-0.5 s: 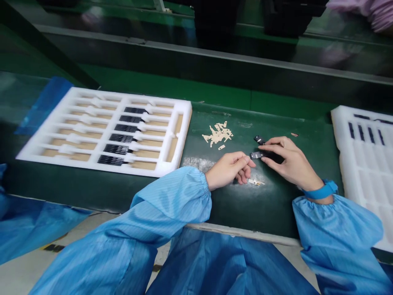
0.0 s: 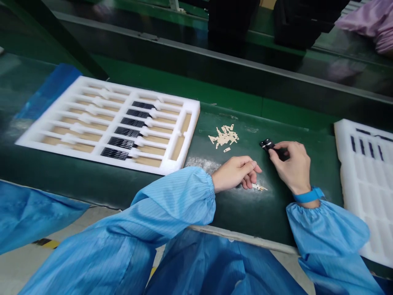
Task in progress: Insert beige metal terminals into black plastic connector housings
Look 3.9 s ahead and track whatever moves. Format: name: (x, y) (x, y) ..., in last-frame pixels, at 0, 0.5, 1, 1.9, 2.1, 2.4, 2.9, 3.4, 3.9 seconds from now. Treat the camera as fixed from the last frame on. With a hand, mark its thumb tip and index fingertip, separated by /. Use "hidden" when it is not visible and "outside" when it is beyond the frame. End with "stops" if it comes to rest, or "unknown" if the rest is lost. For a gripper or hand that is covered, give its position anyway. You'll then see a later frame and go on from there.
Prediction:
black plastic connector housing: hidden hidden hidden (260, 160) (258, 160) (251, 153) (243, 149) (244, 148) (242, 154)
small bunch of beige metal terminals: (259, 188) (259, 188) (259, 188) (259, 188) (259, 188) (258, 187) (255, 168) (254, 164) (257, 163)
left hand: (256, 163)/(258, 172) (257, 163)/(258, 173) (255, 162)/(258, 172) (257, 162)/(254, 149) (251, 158)/(253, 163) (247, 152)/(247, 156) (246, 153)/(245, 151) (247, 154)/(246, 152) (253, 158)/(246, 155)
right hand: (273, 151)/(277, 150) (280, 151)/(280, 150) (281, 150)/(281, 150) (265, 163)/(264, 164) (268, 162)/(267, 164) (258, 186)/(263, 187) (259, 168)/(260, 170) (260, 164)/(259, 164) (260, 162)/(261, 163)

